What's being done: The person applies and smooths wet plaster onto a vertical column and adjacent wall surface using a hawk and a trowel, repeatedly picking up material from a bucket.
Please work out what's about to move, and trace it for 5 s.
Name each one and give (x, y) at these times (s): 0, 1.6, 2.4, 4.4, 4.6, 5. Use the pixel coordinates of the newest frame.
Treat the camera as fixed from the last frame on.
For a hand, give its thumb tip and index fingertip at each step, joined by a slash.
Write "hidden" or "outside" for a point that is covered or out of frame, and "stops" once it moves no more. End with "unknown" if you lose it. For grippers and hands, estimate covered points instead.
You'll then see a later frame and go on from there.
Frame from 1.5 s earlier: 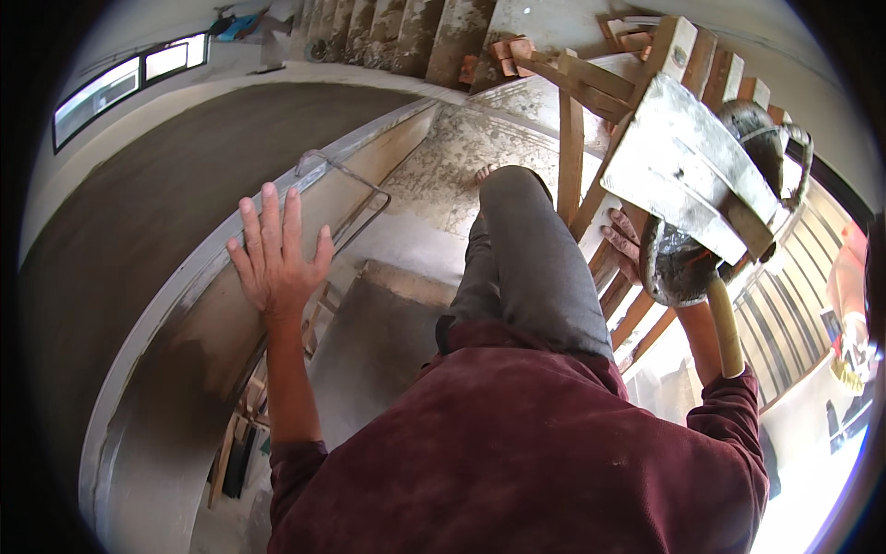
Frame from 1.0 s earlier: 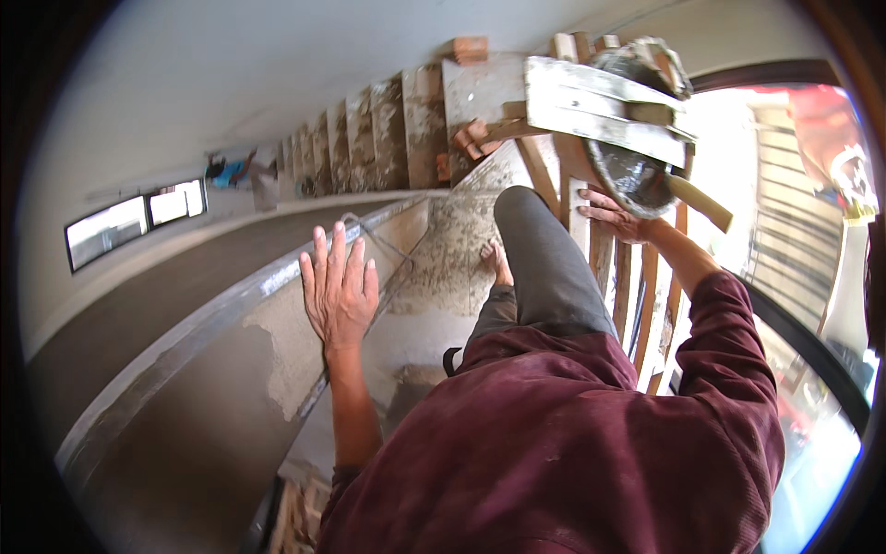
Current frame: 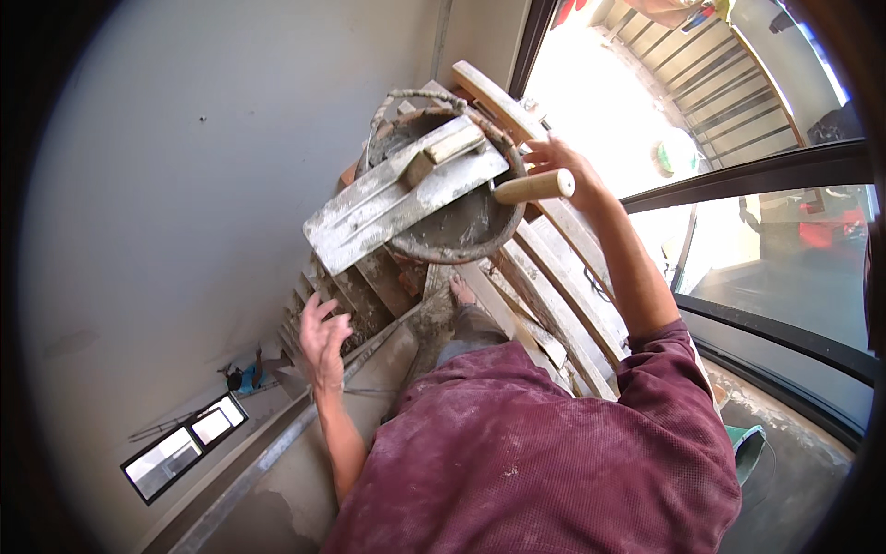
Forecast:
pointed trowel with wooden handle: (509, 191) (509, 191) (517, 150) hidden hidden (597, 123)
flat rectangular plastering float: (408, 191) (450, 142) (473, 72) stops
left hand: (341, 325)/(322, 301) (449, 241)/(468, 239) (425, 423)/(436, 413) (426, 453)/(427, 448) (427, 398)/(428, 393) (485, 284)/(460, 273)
right hand: (551, 138)/(525, 151) (499, 112)/(477, 92) (530, 127)/(550, 105) unknown

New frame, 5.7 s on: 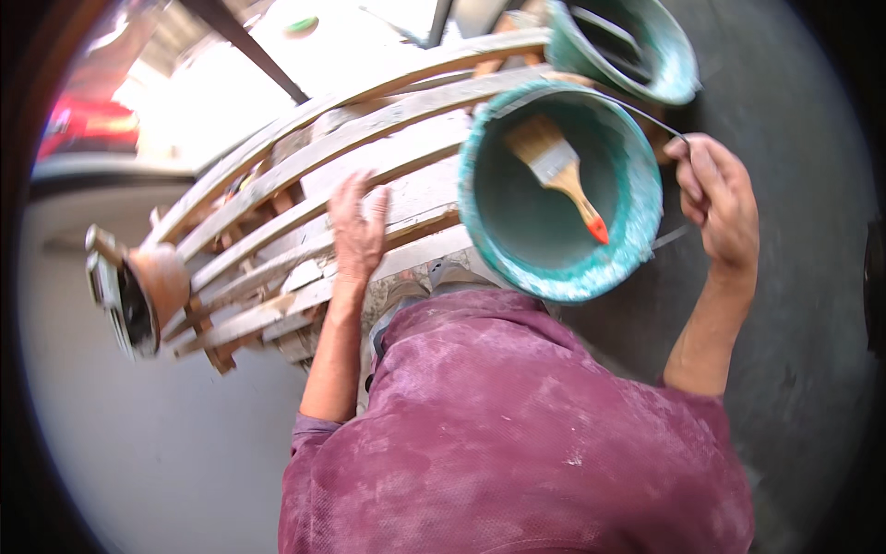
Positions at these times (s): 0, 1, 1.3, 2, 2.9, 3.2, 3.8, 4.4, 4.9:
green water bucket with paintbrush: (559, 190) (558, 317) (519, 302) (503, 285) hidden hidden (515, 275) stops
left hand: (387, 192)/(369, 170) (358, 180)/(332, 147) (356, 186)/(330, 149) (352, 182)/(322, 149) (363, 178)/(329, 149) (368, 185)/(334, 152) (358, 183)/(325, 155) stops
right hand: (683, 150)/(663, 153) (589, 326)/(587, 338) (530, 313)/(530, 316) (508, 293)/(507, 297) (744, 250)/(747, 248) (685, 225)/(672, 222) (792, 274)/(797, 277) (782, 264)/(797, 278) (781, 262)/(798, 278)

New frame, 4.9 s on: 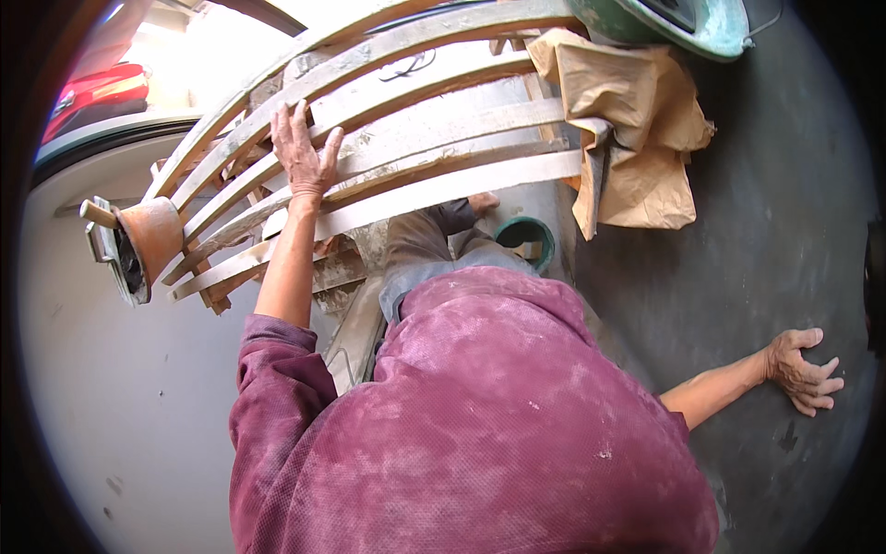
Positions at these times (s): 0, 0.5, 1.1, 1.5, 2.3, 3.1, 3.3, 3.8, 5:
pointed trowel with wooden handle: (100, 216) (100, 216) (100, 216) (100, 216) (100, 216) (100, 216) (100, 216) (100, 216) (127, 230)
left hand: (341, 130)/(303, 101) (346, 133)/(307, 106) (346, 133)/(312, 104) (343, 130)/(311, 101) (346, 128)/(314, 100) (362, 117)/(328, 92) (330, 135)/(306, 120) (394, 355)/(396, 344) (373, 464)/(387, 478)

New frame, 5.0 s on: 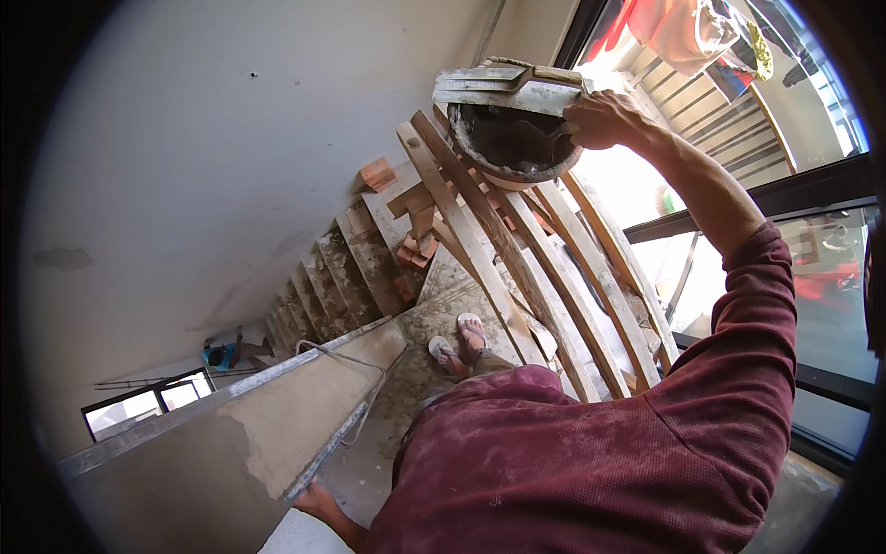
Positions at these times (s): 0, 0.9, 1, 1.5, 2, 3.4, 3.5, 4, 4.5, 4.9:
pointed trowel with wooden handle: (556, 134) (540, 141) (541, 141) (552, 174) (376, 400) (370, 470) (370, 439) (377, 448) (299, 501) (348, 417)
left hand: (305, 465)/(282, 472) (300, 469)/(274, 477) (300, 469)/(273, 476) (309, 470)/(285, 470) (311, 460)/(242, 468) (317, 447)/(242, 478) (318, 445)/(242, 477) unknown
right hand: (584, 130)/(583, 125) (573, 151)/(586, 156) (575, 154)/(587, 159) (583, 217)/(582, 199) (417, 427)/(419, 411) (423, 501)/(410, 489) (411, 466)/(403, 453) (424, 488)/(417, 463) (385, 529)/(368, 517) (392, 441)/(389, 423)

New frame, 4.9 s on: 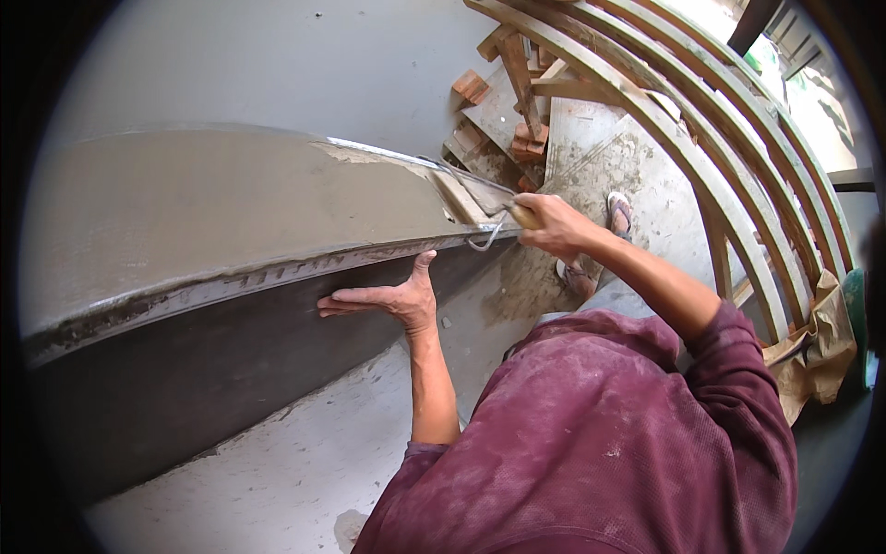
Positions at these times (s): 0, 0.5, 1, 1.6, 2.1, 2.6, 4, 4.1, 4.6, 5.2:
pointed trowel with wooden handle: (473, 206) (485, 216) (514, 16) outside outside outside (566, 70) (539, 153) (474, 235) (457, 201)
left hand: (438, 250)/(333, 291) (438, 255)/(332, 298) (441, 261)/(346, 309) (435, 297)/(399, 305) (423, 314)/(400, 317) (420, 312)/(398, 317) (431, 309)/(399, 296) (448, 297)/(396, 282) (445, 255)/(340, 298) (448, 257)/(344, 301)
right hand: (531, 233)/(524, 213) (561, 268)/(547, 241) (614, 57)/(593, 35) outside outside outside (613, 86)/(618, 86) (591, 169)/(596, 163) (540, 275)/(530, 255) (514, 229)/(521, 224)

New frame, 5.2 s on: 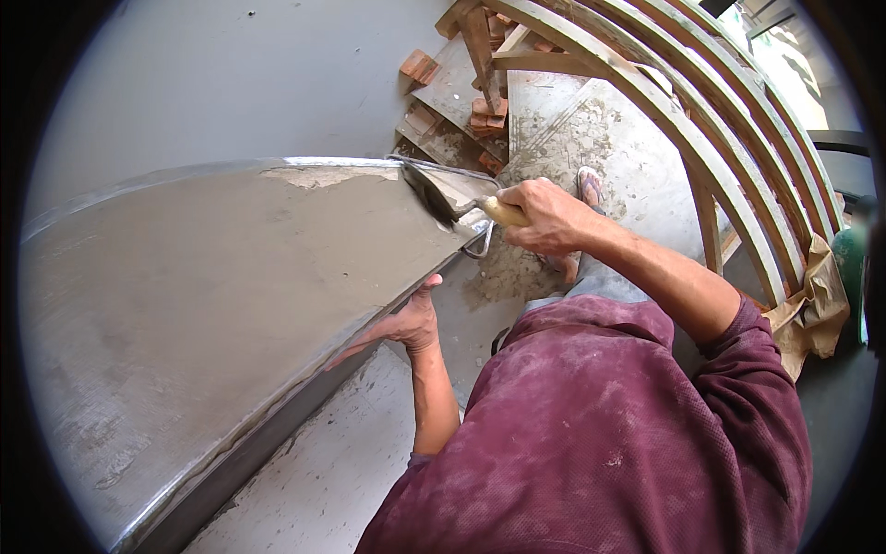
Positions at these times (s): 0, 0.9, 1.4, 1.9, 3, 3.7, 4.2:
pointed trowel with wooden handle: (446, 205) (424, 203) (380, 314) (358, 214) (465, 224) (481, 238) (405, 361)
left hand: (445, 271)/(340, 350) (438, 270)/(340, 344) (430, 275)/(336, 342) (381, 302)/(291, 377) (394, 294)/(290, 362) (407, 283)/(296, 365) (409, 275)/(293, 356)
right hand: (516, 231)/(522, 223) (506, 238)/(486, 205) (556, 331)/(500, 273) (472, 252)/(423, 195) (552, 265)/(534, 239) (558, 287)/(534, 244) (616, 406)/(550, 291)

